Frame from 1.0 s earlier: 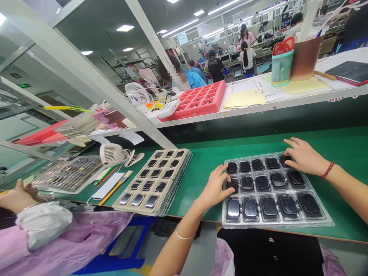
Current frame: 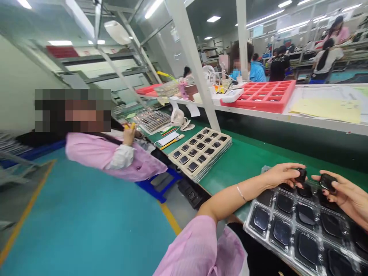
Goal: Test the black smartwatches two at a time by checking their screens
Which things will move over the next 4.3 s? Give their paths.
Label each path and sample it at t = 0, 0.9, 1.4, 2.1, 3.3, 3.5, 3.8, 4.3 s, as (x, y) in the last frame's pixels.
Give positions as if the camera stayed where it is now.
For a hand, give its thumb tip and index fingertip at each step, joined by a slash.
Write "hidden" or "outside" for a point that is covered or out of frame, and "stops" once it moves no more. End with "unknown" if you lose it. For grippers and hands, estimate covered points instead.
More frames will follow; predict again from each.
black smartwatch: (328, 182) (318, 182) (326, 187) (322, 186) (317, 184) (321, 188) (317, 186) (318, 187)
left hand: (302, 175)/(306, 168) (297, 182)/(304, 173) (298, 182)/(303, 174) (304, 181)/(302, 177) (299, 184)/(301, 174) (295, 180)/(301, 175) (298, 181)/(299, 173) (300, 174)/(302, 171)
right hand: (327, 181)/(317, 172) (318, 184)/(310, 173) (324, 180)/(317, 181) (316, 184)/(310, 181) (314, 189)/(307, 178) (315, 187)/(310, 183) (313, 190)/(305, 180) (317, 184)/(307, 179)

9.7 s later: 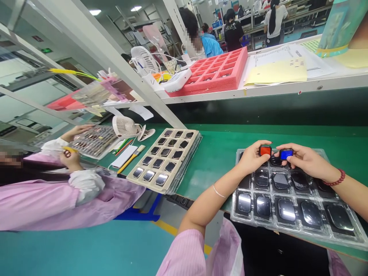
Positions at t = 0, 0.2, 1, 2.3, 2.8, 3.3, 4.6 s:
left hand: (271, 158)/(271, 144) (271, 157)/(272, 146) (269, 147)/(270, 149) (271, 156)/(271, 142) (272, 152)/(275, 146) (271, 155)/(275, 145) (272, 159)/(270, 140)
right hand: (281, 158)/(275, 150) (281, 158)/(274, 150) (285, 154)/(280, 155) (283, 157)/(279, 147) (283, 157)/(282, 154) (285, 158)/(281, 152) (283, 160)/(278, 142)

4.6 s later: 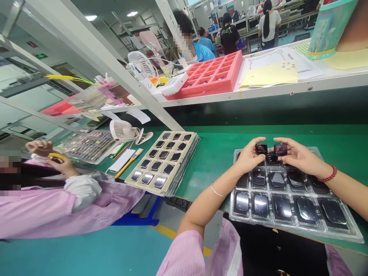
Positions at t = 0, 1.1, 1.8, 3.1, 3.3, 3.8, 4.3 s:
left hand: (268, 158)/(265, 140) (270, 157)/(271, 144) (269, 159)/(272, 145) (269, 155)/(270, 150) (270, 156)/(270, 149) (267, 158)/(271, 146) (266, 161)/(268, 142)
right hand: (278, 159)/(273, 141) (279, 157)/(277, 147) (279, 158)/(276, 152) stops

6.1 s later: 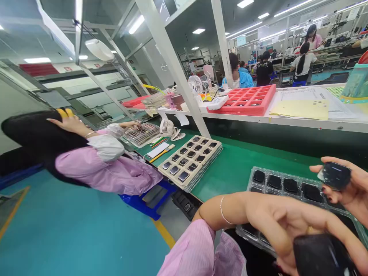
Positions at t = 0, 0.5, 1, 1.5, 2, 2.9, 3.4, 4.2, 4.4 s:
black smartwatch: (322, 257) (287, 170) (275, 188) (289, 168) (282, 171) (284, 173) (287, 173) (284, 171) (282, 173)
black smartwatch: (335, 176) (310, 173) (328, 178) (351, 185) (303, 175) (300, 174) (298, 175) (298, 174) (298, 177)
left hand: outside/(354, 274) (294, 181)/(294, 167) (266, 194)/(283, 168) (285, 189)/(294, 164) (285, 176)/(288, 169) (289, 174)/(289, 160) (290, 176)/(290, 164) (285, 173)/(289, 167) (284, 177)/(288, 167)
right hand: (347, 169)/(322, 161) (305, 177)/(300, 165) unknown

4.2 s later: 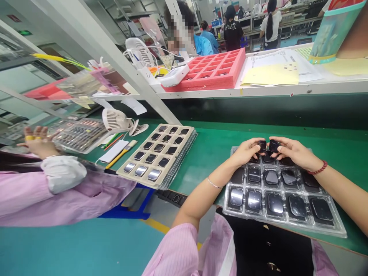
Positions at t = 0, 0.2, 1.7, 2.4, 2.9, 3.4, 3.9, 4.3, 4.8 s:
black smartwatch: (262, 146) (260, 148) (238, 175) stops
black smartwatch: (254, 175) (254, 175) (259, 145) (262, 146) (260, 150) stops
black smartwatch: (271, 177) (271, 177) (279, 146) (276, 146) (279, 151) stops
right hand: (273, 149)/(268, 140) (273, 151)/(267, 142) (276, 145)/(274, 140) (278, 146)/(272, 138) (275, 150)/(270, 147) stops

